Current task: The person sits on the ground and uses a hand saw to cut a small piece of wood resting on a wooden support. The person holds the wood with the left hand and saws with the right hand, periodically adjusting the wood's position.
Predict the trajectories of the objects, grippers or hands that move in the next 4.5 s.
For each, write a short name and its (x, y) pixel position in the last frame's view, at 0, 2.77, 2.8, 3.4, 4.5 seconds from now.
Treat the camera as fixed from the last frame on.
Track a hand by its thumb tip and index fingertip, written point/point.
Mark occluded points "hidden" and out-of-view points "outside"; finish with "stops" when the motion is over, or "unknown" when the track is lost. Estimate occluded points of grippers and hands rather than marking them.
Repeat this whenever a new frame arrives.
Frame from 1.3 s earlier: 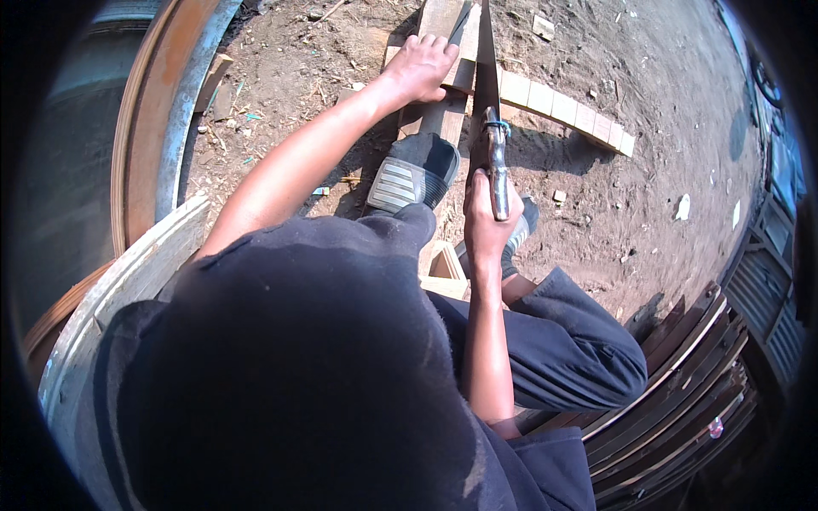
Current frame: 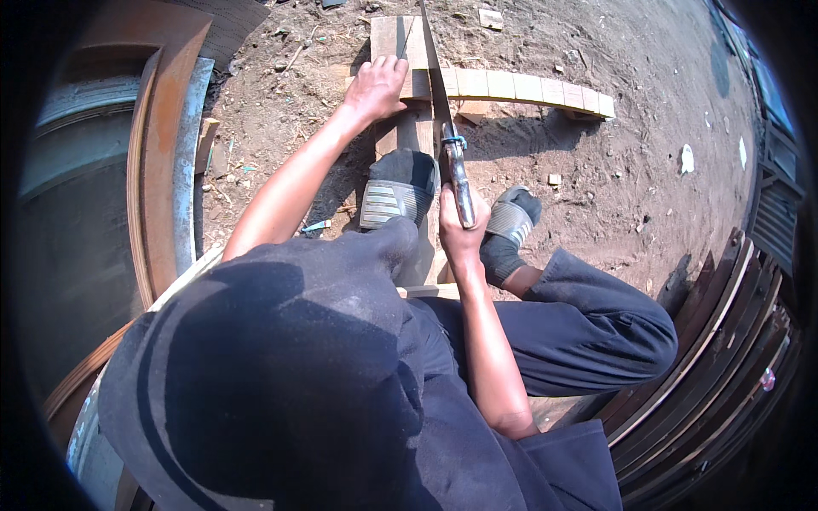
hand saw: (449, 128) (445, 77) (427, 88) (453, 87) (454, 88)
curved wood strip with cross marks: (488, 84) (479, 84) (464, 85) (488, 86) (490, 87)
left hand: (401, 101)/(400, 70) (327, 81)/(337, 87) (319, 87)/(330, 91) (353, 71)/(366, 74) (360, 69)/(357, 82)
right hand: (446, 186)/(443, 189) (442, 138)/(443, 151) (436, 143)/(436, 155) (453, 146)/(451, 160) (458, 146)/(455, 160)

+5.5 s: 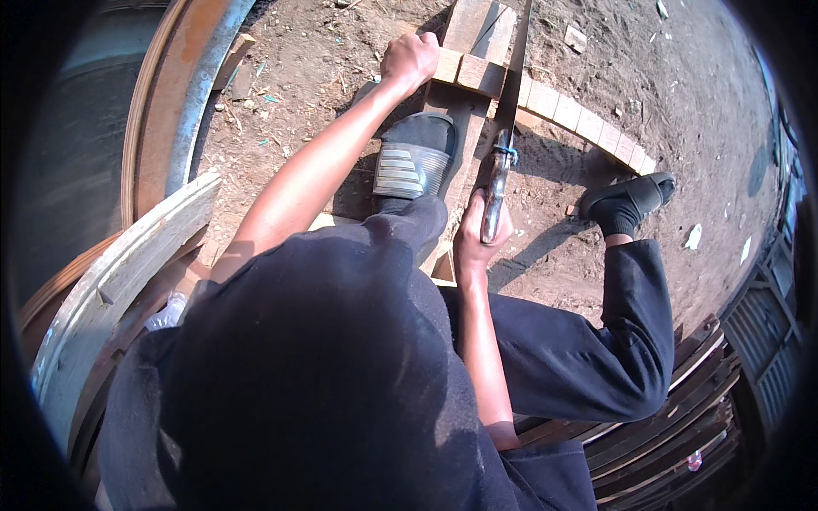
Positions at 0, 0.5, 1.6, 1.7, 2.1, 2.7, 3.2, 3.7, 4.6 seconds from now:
hand saw: (506, 133) (511, 128) (522, 89) (506, 140) (513, 127) (522, 91) (529, 79) (518, 104) (563, 96)
curved wood strip with cross marks: (537, 97) (538, 96) (541, 95) (537, 94) (540, 94) (542, 95) (545, 97) (534, 93) (559, 104)
right hand: (481, 190)/(476, 189) (487, 186)/(480, 192) (499, 152)/(493, 157) (480, 199)/(477, 192) (492, 184)/(486, 189) (499, 148)/(492, 154) (508, 136)/(500, 142) (501, 165)/(493, 177) (540, 145)/(531, 160)

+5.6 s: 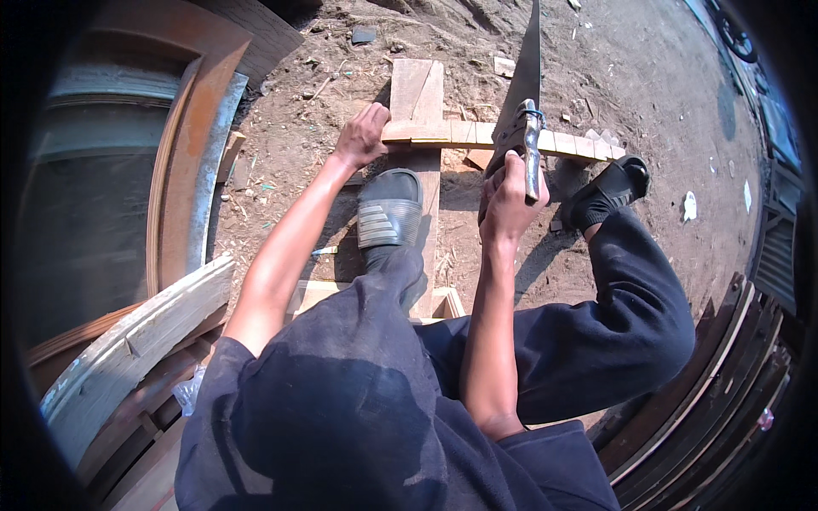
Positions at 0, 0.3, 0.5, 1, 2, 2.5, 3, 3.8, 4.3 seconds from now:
hand saw: (525, 105) (538, 105) (537, 105) (552, 116) (551, 119) (544, 114) (544, 120) (508, 115) (510, 114)
curved wood strip with cross marks: (486, 134) (490, 139) (490, 136) (502, 144) (504, 127) (496, 127) (496, 134) (528, 130) (525, 139)
left hand: (393, 148)/(384, 120) (411, 159)/(397, 118) (428, 155)/(417, 113) (427, 162)/(430, 138) (432, 140)/(428, 113) (425, 142)/(416, 111) (425, 139)/(416, 110) (446, 149)/(433, 104) (463, 151)/(461, 118)
right hand: (513, 157)/(502, 169) (525, 157)/(516, 167) (525, 155)/(518, 170) (536, 163)/(528, 174) (532, 163)/(521, 178) (526, 162)/(516, 177) (523, 167)/(520, 184) (495, 165)/(486, 179) (493, 166)/(486, 181)

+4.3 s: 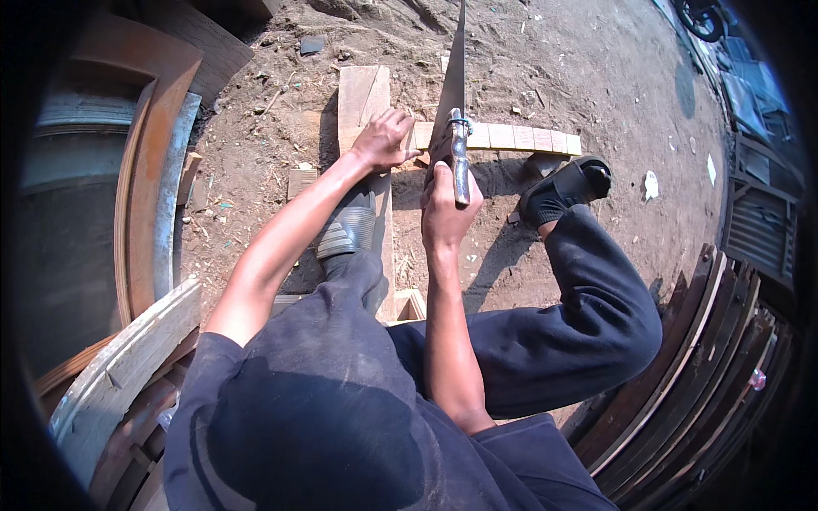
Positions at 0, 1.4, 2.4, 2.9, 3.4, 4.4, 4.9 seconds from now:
hand saw: (455, 112) (395, 143) (401, 159) (390, 159) (462, 150) (412, 148) (403, 157)
curved wood strip with cross marks: (476, 135) (454, 131) (454, 129) (457, 126) (450, 131) (454, 138) (454, 138)
left hand: (414, 153)/(411, 120) (375, 113)/(345, 92) (374, 102)/(355, 90) (364, 147)/(369, 111) (376, 149)/(374, 116) (374, 150)/(379, 126) (380, 137)/(374, 129)
right hand: (442, 165)/(435, 180) (395, 206)/(394, 213) (405, 217)/(406, 224) (376, 214)/(384, 230) (432, 209)/(427, 221) (404, 205)/(405, 220) (401, 215)/(403, 232)

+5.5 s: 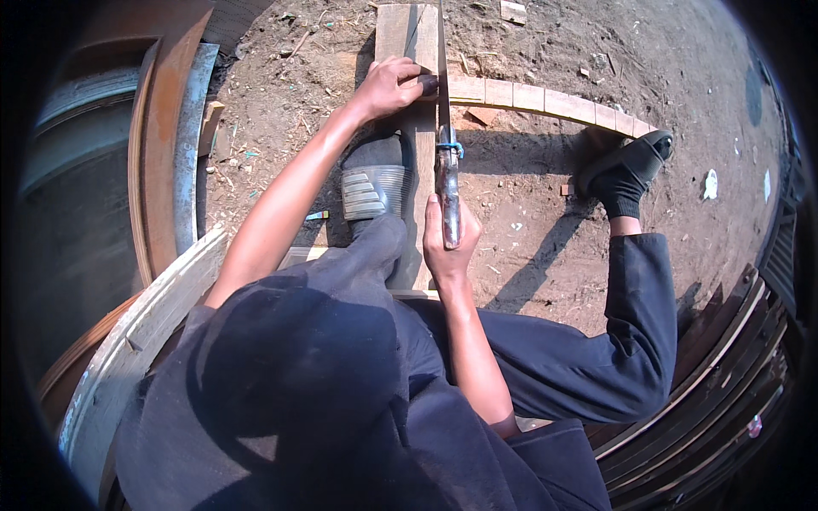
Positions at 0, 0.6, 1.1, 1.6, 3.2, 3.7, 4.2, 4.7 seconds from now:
hand saw: (446, 130) (448, 141) (454, 117) (450, 140) (450, 143) (446, 117) (450, 139) (454, 104)
right hand: (434, 199)/(431, 209) (436, 204)/(433, 215) (443, 186)/(443, 201) (440, 207)/(440, 221) (439, 207)/(437, 215) (436, 190)/(432, 195) (440, 204)/(438, 218) (443, 172)/(438, 178)

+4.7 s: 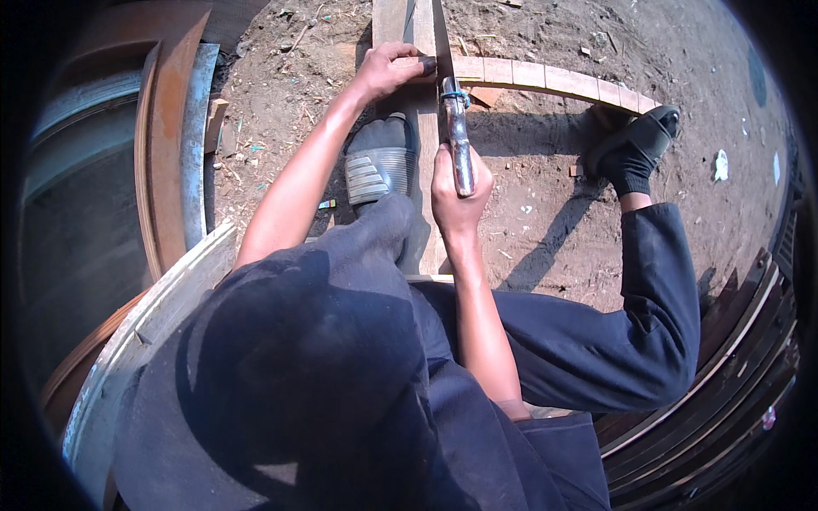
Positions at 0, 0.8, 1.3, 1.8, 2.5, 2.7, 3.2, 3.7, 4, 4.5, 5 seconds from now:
hand saw: (451, 84) (447, 92) (450, 122) (449, 99) (447, 106) (448, 106) (443, 98) (448, 105) (438, 94) (472, 93) (454, 114)
left hand: (420, 67)/(415, 55) (407, 81)/(413, 59) (409, 81)/(410, 58) (409, 79)/(411, 53) (408, 80)/(411, 57) (403, 82)/(409, 57) (408, 78)/(414, 54) (406, 77)/(418, 51) (401, 74)/(407, 50) (407, 78)/(419, 51) (408, 78)/(412, 50)
right hand: (444, 152)/(440, 158) (440, 166)/(437, 167) (444, 185)/(440, 196) (443, 170)/(441, 184) (440, 178)/(437, 183) (442, 178)/(439, 184) (440, 170)/(439, 178) (446, 175)/(443, 181) (437, 165)/(434, 175) (461, 168)/(461, 180) (455, 192)/(456, 200)

